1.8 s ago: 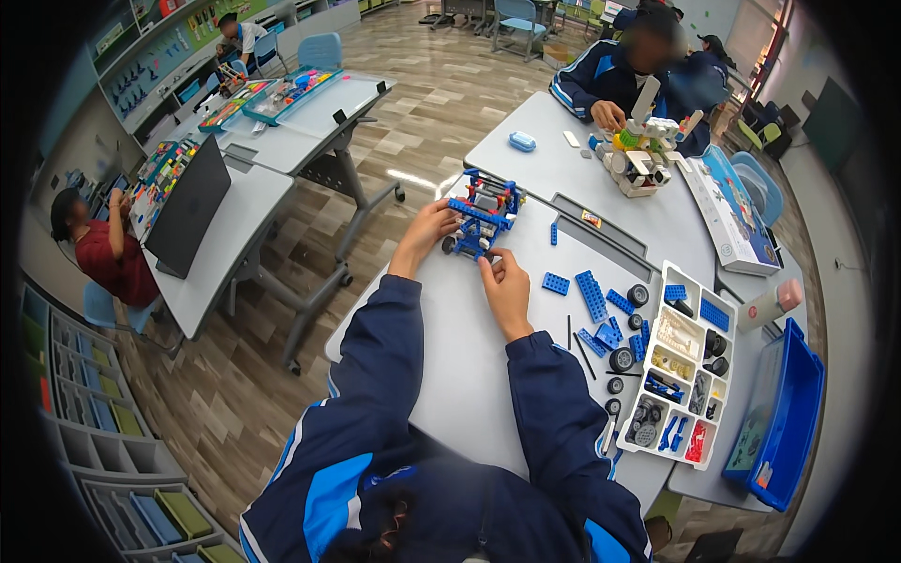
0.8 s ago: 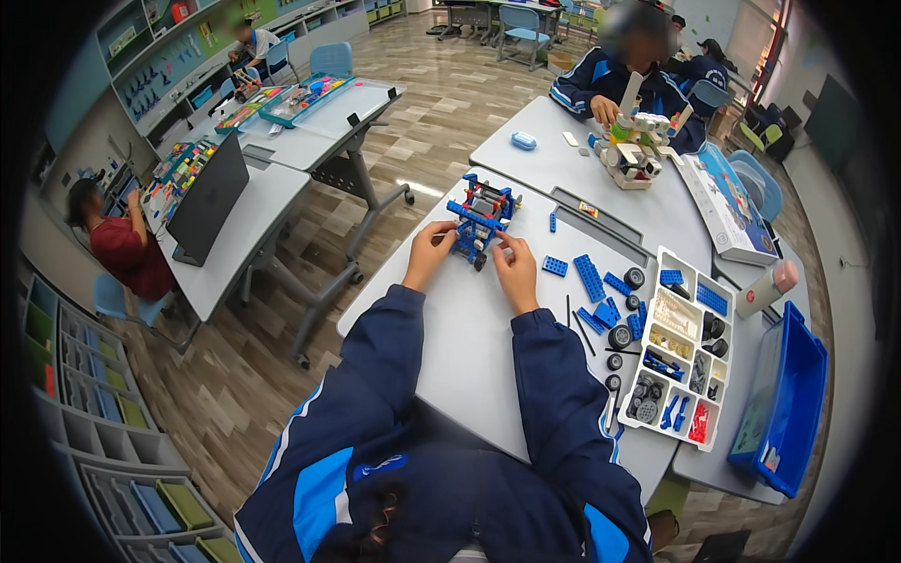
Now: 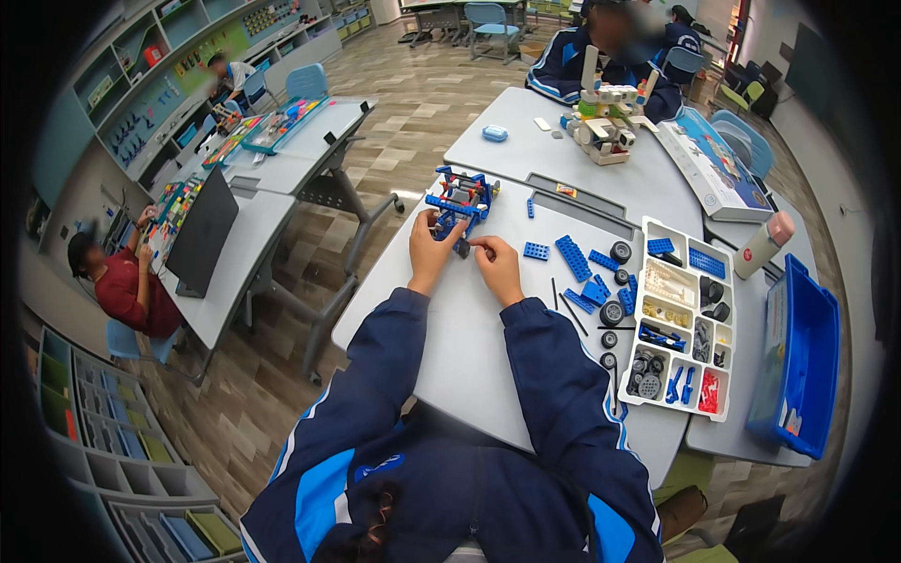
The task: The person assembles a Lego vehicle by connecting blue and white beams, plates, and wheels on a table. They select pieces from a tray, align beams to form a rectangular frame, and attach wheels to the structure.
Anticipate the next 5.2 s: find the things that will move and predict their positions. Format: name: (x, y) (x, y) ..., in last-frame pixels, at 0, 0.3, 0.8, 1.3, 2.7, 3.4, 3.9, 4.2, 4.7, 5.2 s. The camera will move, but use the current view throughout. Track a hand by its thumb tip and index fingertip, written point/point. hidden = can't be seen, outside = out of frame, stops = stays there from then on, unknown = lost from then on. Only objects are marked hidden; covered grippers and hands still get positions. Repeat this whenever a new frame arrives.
large blue perforated plate: (573, 258) (573, 258) (573, 258) (573, 258) (572, 260) (455, 300) (449, 293) stops
long blue beam: (707, 263) (707, 263) (707, 263) (707, 263) (707, 263) (701, 257) (724, 227) (577, 371) (518, 380) (467, 356)
left hand: (464, 226)/(437, 215) (471, 222)/(439, 201) (474, 223)/(436, 199) (481, 239)/(446, 209) (552, 264)/(565, 241) (442, 318)/(438, 298) (438, 312)/(432, 291) (478, 345)/(480, 319) (515, 394)/(523, 378) (475, 367)/(476, 348)
right hand: (478, 247)/(471, 242) (478, 247)/(473, 243) (418, 430)/(495, 432) (490, 510)/(552, 551) (670, 399)/(676, 393) (705, 269)/(698, 249) (721, 240)/(727, 219) (581, 381)/(587, 350) (524, 378)/(524, 375) (534, 371)/(546, 368)

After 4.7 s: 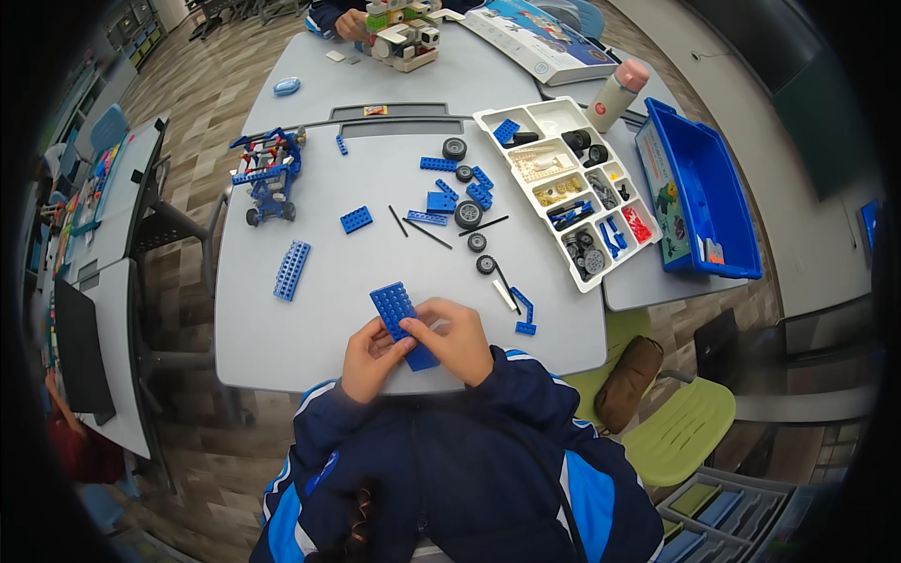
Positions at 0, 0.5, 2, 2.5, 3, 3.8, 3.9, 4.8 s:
long blue beam: hidden (342, 329) (375, 335) (410, 347) (390, 324) (399, 316) (397, 314) (384, 310)
long blue beam: hidden (420, 297) (402, 311) stops
long blue beam: hidden (348, 324) (446, 306) (440, 305) stops
long blue beam: (404, 327) (342, 327) (374, 333) (408, 346) (466, 307) (464, 305) stops
left hand: (408, 341)/(409, 321) (356, 334)/(349, 314) (390, 344)/(388, 334) (415, 365)/(417, 351) (395, 338)/(391, 319) (400, 329)/(386, 304) (400, 328)/(386, 303) (423, 333)/(419, 301)
right hand: (408, 322)/(408, 318) (417, 308)/(428, 298) (443, 304)/(451, 294) (414, 344)/(417, 339) (470, 294)/(484, 300) (463, 296)/(480, 301) (465, 299)/(477, 301) (448, 326)/(441, 309)

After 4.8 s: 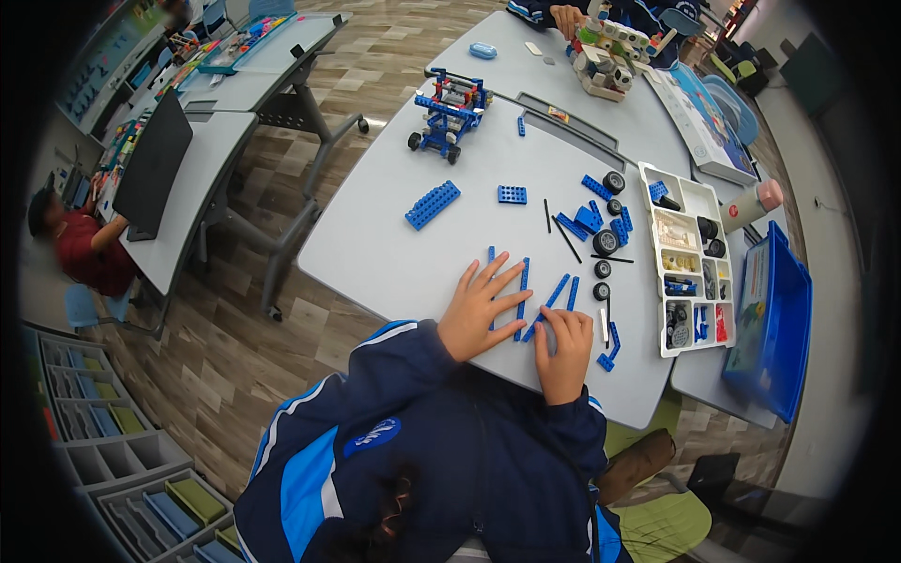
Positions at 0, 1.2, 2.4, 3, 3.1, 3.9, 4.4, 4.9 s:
long blue beam: (491, 286) (477, 283) (439, 287) stops
long blue beam: (522, 297) (500, 300) (482, 289) (473, 282) stops
long blue beam: (546, 307) (519, 303) (518, 298) (526, 297) stops
left hand: (517, 323)/(530, 293) (494, 310)/(505, 288) (478, 333)/(486, 307) (480, 469)/(499, 466) (484, 459)/(499, 462) (461, 481)/(480, 486) (473, 504)/(481, 507) (496, 480)/(486, 480)
right hand: (541, 328)/(544, 310) (516, 329)/(518, 306) (514, 345)/(522, 324) (621, 350)/(630, 339) (620, 354)/(628, 346) (615, 346)/(621, 338) (523, 517)/(510, 508) (519, 510)/(508, 505)

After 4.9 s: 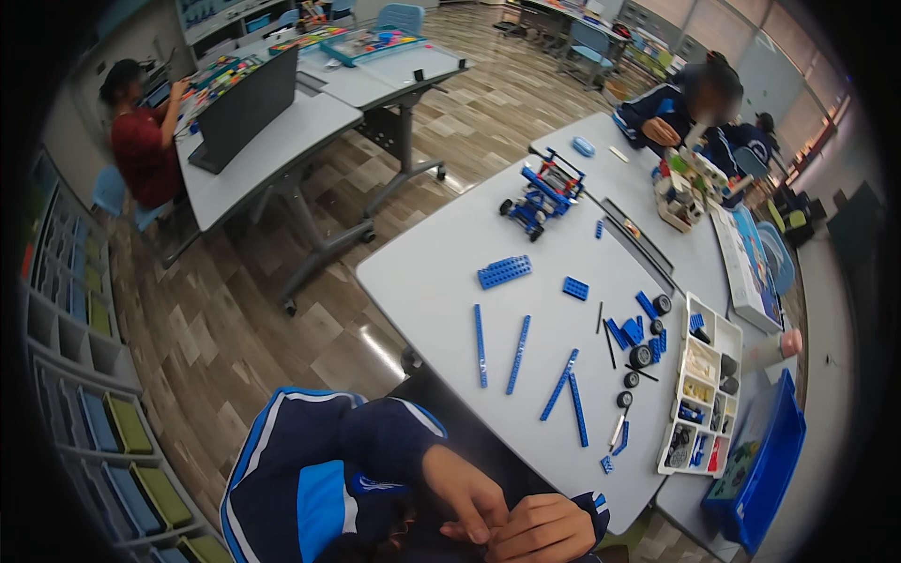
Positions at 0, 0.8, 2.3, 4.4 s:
left hand: (483, 542)/(468, 541) (497, 557)/(465, 555) (465, 477)/(451, 472) (596, 361)/(607, 353)

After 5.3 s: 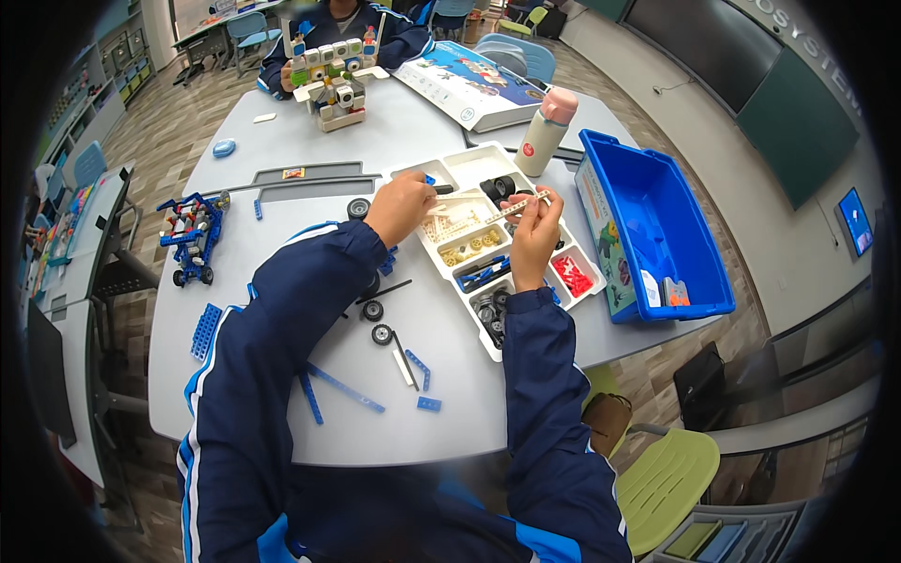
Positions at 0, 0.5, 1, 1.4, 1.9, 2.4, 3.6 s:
long white beam: (517, 207) (502, 204) (502, 200) (501, 198) (513, 205) (526, 212) (338, 315)
long white beam: hidden hidden hidden hidden hidden (479, 221) (288, 314)
left hand: (434, 203)/(429, 202) (432, 227)/(427, 222) (443, 227)/(449, 223) (450, 226)/(454, 217) (448, 231)/(442, 230) (472, 221)/(457, 219) (270, 329)/(269, 322)
right hand: (531, 198)/(534, 187) (514, 195)/(514, 184) (508, 195)/(517, 183) (509, 194)/(519, 184) (515, 197)/(518, 185) (540, 200)/(545, 187) (355, 326)/(353, 320)

